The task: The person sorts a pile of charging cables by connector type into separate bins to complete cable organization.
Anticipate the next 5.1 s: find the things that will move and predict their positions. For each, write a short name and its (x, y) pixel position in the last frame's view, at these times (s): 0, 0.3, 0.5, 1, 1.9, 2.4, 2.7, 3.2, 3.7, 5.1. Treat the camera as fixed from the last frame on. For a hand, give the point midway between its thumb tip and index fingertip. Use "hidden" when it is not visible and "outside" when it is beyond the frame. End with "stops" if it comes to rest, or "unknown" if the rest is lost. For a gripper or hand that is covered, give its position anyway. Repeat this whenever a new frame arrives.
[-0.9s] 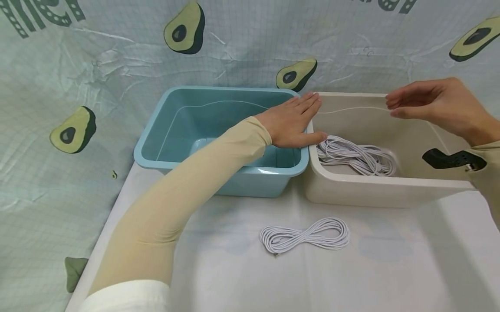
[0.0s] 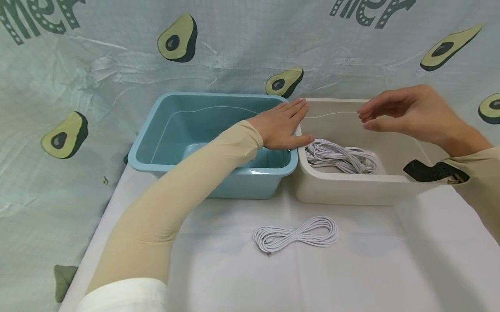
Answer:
coiled white charging cable: (295, 235) (295, 235) (295, 235) (295, 235) (295, 235) (295, 235) (294, 234) (294, 235) (298, 234) (347, 198)
right hand: (359, 121) (350, 132) (342, 147) (316, 195) (283, 241) (278, 237) (278, 238) (279, 238) (282, 237) (327, 202)

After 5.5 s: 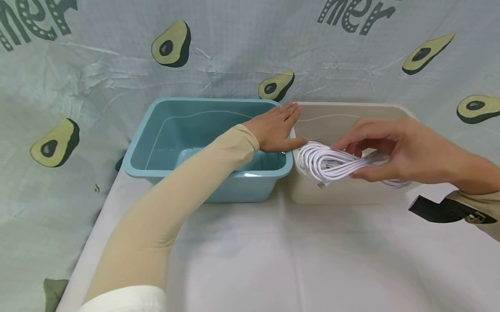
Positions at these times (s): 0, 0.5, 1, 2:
coiled white charging cable: (356, 163) (362, 133) (361, 120) (337, 140)
right hand: (341, 165) (347, 131) (343, 117) (330, 121)

